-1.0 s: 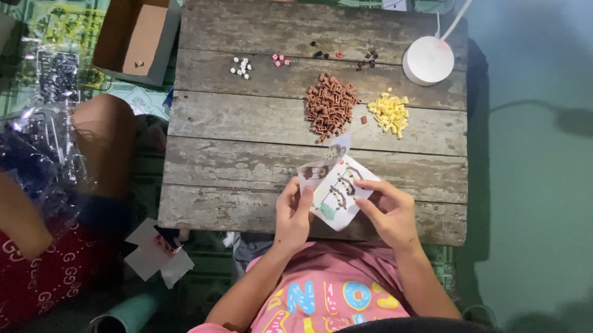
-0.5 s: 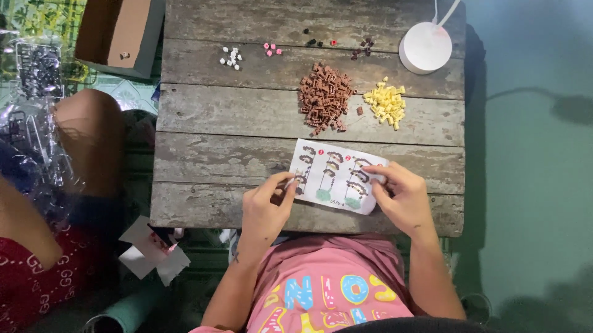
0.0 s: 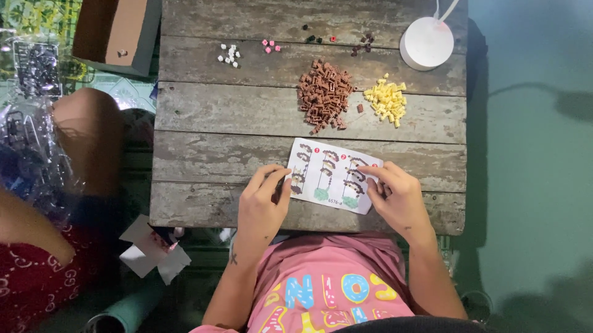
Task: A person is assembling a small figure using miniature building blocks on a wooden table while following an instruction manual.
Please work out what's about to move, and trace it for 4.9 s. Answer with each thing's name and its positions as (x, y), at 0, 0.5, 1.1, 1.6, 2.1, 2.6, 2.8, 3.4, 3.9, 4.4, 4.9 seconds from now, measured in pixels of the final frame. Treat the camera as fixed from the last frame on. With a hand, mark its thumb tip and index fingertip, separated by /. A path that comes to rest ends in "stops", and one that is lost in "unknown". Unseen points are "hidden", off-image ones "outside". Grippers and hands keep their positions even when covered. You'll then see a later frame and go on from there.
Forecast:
white instruction sheet: (335, 176) (335, 173) (336, 173) (338, 174) (336, 163) stops
pile of brown blocks: (324, 95) (324, 95) (324, 95) (324, 95) (324, 95) (324, 95) (326, 93) (333, 94) (336, 77) (334, 75) (327, 78)
pile of yellow blocks: (386, 100) (386, 100) (386, 100) (386, 100) (386, 100) (386, 100) (384, 99) (395, 97) (400, 94) (407, 94) (407, 94)
left hand: (287, 179)/(290, 171) (281, 179)/(293, 171) (290, 180)/(299, 175) (296, 187)/(302, 176) (293, 178)/(299, 165) (317, 140)/(320, 94) (327, 132)/(326, 74) (350, 123)/(355, 85) (349, 91)/(353, 72) (336, 84)/(335, 82) (312, 133)/(314, 130)
right hand: (374, 180)/(360, 170) (368, 181)/(365, 162) (336, 198)/(335, 175) (341, 200)/(336, 175) (341, 187)/(337, 165) (350, 141)/(348, 98) (376, 110)/(383, 73) (379, 100)/(378, 88) (388, 92)/(389, 80) (362, 110)/(362, 101) (357, 121)/(352, 116)

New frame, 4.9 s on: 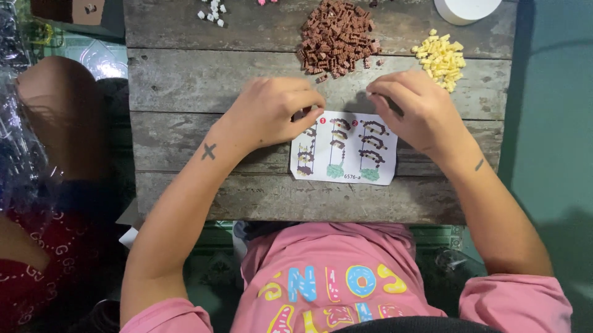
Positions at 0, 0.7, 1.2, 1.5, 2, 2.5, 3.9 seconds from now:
small brown block: (321, 101) (321, 101) (321, 101) (321, 101) hidden hidden (353, 93)
left hand: (318, 110)/(321, 107) (314, 119)/(316, 115) (315, 118)/(315, 116) (315, 119)/(314, 116) (319, 98)/(321, 97) (324, 80)/(312, 85) (351, 94)/(359, 83)
right hand: (373, 95)/(368, 89) (358, 117)/(352, 107) (347, 125)/(344, 125) (347, 126)/(345, 127) (350, 128)/(349, 130) (355, 104)/(350, 100) (354, 96)/(363, 90)

